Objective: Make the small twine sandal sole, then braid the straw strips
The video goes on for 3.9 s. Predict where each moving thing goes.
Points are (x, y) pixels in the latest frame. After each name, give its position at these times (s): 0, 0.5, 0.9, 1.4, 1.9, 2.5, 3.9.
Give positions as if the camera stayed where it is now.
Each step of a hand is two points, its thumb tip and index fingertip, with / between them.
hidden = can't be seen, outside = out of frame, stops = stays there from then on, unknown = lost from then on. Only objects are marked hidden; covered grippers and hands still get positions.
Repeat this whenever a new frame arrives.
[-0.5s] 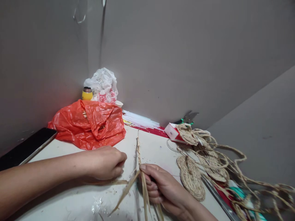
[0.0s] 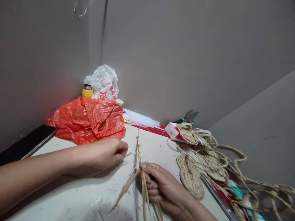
partly braided straw strips: (140, 165) (138, 165) (137, 164) (136, 164) (135, 165) (134, 168) (136, 159)
single straw strip: (115, 163) (126, 174) (113, 185) (100, 187) (106, 192) (101, 198) hidden
left hand: (125, 161)/(123, 165) (137, 174)/(133, 169) (135, 175)/(133, 165) (136, 171)/(133, 169) (134, 169)/(132, 171) (129, 171)/(131, 176) (130, 177)/(132, 176)
right hand: (139, 163)/(149, 181) (138, 163)/(145, 180) (138, 163)/(145, 180) (137, 163)/(139, 181) (133, 167)/(141, 185) (132, 168)/(137, 186) (131, 165)/(140, 192)

